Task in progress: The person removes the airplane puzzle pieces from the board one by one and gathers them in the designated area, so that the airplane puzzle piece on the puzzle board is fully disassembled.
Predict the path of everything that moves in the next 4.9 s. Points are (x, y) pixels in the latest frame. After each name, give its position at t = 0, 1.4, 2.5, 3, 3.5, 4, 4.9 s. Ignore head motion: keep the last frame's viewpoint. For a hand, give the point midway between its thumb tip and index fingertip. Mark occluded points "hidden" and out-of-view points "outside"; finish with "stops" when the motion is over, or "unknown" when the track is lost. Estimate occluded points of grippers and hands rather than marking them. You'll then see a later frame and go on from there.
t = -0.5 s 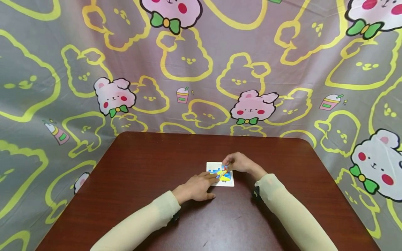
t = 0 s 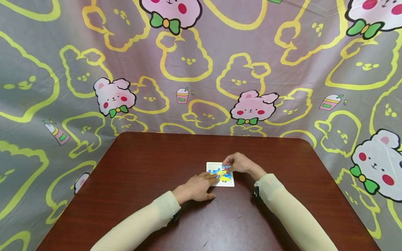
blue puzzle piece with red and yellow patch: (226, 168) (226, 167) (234, 167) (242, 165) (252, 165) (259, 165) (262, 166)
right hand: (225, 170) (227, 166) (234, 163) (242, 161) (251, 161) (258, 161) (262, 162)

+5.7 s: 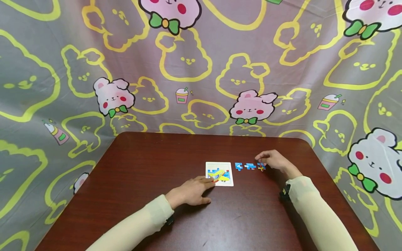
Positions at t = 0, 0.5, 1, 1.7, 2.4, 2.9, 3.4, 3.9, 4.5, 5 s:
right hand: (257, 160) (249, 161) (238, 161) (224, 162) (215, 166) (215, 169) (212, 168) (213, 169) (213, 170) (215, 167)

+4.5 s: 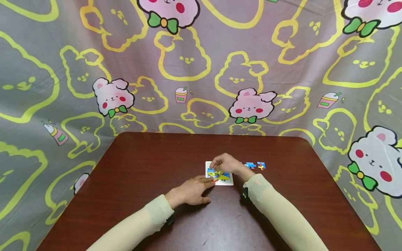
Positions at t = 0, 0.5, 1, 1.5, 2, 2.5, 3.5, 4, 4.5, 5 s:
blue puzzle piece with yellow edge: (211, 172) (213, 170) (221, 169) (228, 170) (237, 171) (239, 175) stops
right hand: (213, 170) (215, 167) (222, 166) (230, 167) (238, 169) (240, 172) (238, 171) (229, 168) (222, 167) (218, 169)

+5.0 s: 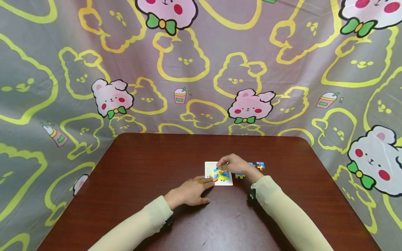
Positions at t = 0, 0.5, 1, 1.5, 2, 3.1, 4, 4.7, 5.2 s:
yellow and blue cross-shaped puzzle piece: (219, 172) (218, 172) (218, 171) (218, 170) (218, 170) (225, 169) (241, 170) (249, 172) (252, 173)
right hand: (218, 168) (217, 168) (218, 169) (218, 168) (218, 169) (226, 165) (241, 166) (251, 167) (253, 170)

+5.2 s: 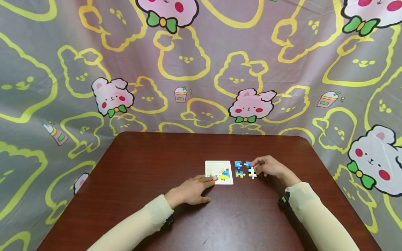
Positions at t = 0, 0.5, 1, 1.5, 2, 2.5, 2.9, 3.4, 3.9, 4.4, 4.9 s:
right hand: (254, 169) (253, 168) (248, 166) (239, 166) (231, 168) (227, 169) stops

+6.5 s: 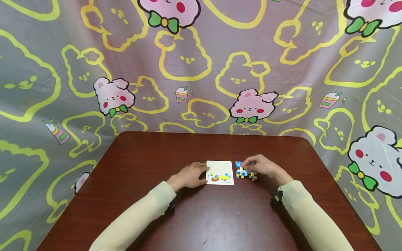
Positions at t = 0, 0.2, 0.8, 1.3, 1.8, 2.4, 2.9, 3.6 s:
blue puzzle piece with yellow tab: (242, 172) (246, 172) (257, 173) (263, 174) stops
right hand: (244, 168) (247, 169) (258, 170) (263, 170) (265, 171) (263, 171) (257, 169) (245, 168)

